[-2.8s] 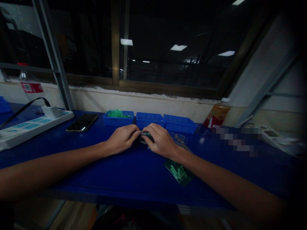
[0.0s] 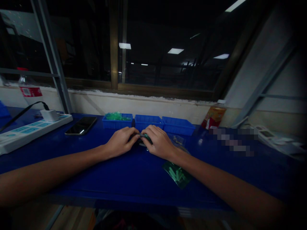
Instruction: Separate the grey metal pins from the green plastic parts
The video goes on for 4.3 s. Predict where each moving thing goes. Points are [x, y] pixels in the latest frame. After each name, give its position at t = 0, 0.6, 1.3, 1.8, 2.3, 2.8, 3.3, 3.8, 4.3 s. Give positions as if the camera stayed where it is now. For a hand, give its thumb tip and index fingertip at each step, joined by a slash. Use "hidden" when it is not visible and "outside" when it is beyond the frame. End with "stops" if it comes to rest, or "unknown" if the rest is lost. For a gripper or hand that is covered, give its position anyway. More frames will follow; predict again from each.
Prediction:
grey metal pin: [142, 135] [140, 134] [141, 134] [141, 135] [149, 125] [158, 121] hidden hidden hidden
grey metal pin: hidden hidden hidden hidden hidden hidden [141, 143] [140, 135] [140, 135]
left hand: [138, 136]/[138, 137] [138, 135]/[139, 134] [138, 136]/[139, 134] [138, 135]/[139, 136] [139, 141]/[142, 132] [140, 147]/[140, 144] [138, 143]/[139, 141] [137, 134]/[137, 134] [137, 135]/[137, 135]
right hand: [144, 138]/[142, 136] [143, 137]/[142, 134] [143, 136]/[143, 135] [143, 138]/[142, 134] [152, 127]/[151, 125] [159, 123]/[160, 122] [156, 126]/[156, 123] [142, 140]/[142, 134] [144, 138]/[143, 136]

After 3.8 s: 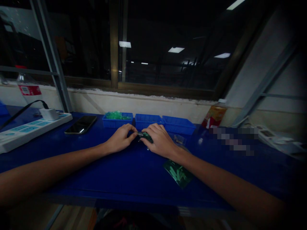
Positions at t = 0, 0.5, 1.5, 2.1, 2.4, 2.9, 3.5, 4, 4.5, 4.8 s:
left hand: [137, 133]/[137, 133] [137, 134]/[138, 135] [138, 134]/[137, 138] [138, 138]/[140, 137] [138, 138]/[140, 138] [139, 139]/[139, 139] [139, 136]/[139, 136] [140, 138]/[141, 135] [139, 136]/[139, 137] [139, 139]/[140, 135]

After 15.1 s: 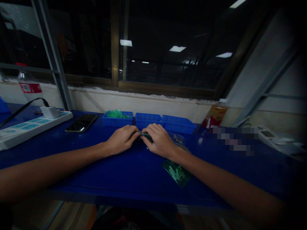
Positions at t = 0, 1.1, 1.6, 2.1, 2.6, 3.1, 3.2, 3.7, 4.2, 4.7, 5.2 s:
grey metal pin: [142, 134] [142, 134] [142, 133] [142, 134] [142, 133] [142, 132] [142, 133] [143, 133] [151, 123] [163, 118] [164, 117]
left hand: [139, 133]/[138, 136] [140, 135]/[141, 134] [139, 135]/[141, 131] [138, 133]/[138, 136] [140, 134]/[140, 134] [139, 135]/[140, 130] [139, 136]/[140, 132] [139, 132]/[139, 134] [141, 139]/[142, 135] [142, 150]/[150, 141] [142, 147]/[141, 140]
right hand: [143, 136]/[143, 135] [144, 136]/[144, 135] [144, 135]/[145, 136] [142, 137]/[143, 135] [144, 135]/[144, 136] [144, 134]/[144, 135] [144, 134]/[144, 136] [143, 136]/[142, 133] [154, 125]/[153, 123] [165, 120]/[164, 118] [163, 120]/[162, 118]

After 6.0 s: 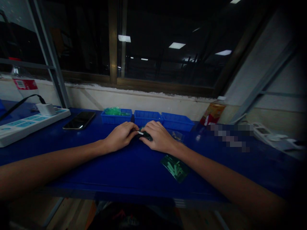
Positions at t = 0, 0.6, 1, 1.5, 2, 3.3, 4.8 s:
grey metal pin: [141, 133] [140, 131] [141, 132] [141, 133] [140, 133] [141, 131] [147, 124]
left hand: [137, 132]/[138, 132] [137, 133]/[138, 131] [139, 133]/[138, 132] [138, 133]/[138, 133] [139, 134]/[139, 134] [138, 134]/[140, 129] [178, 223]/outside
right hand: [141, 138]/[142, 134] [141, 135]/[142, 132] [142, 134]/[142, 132] [142, 135]/[142, 133] [142, 135]/[142, 134] [143, 132]/[144, 134] [149, 127]/[148, 125]

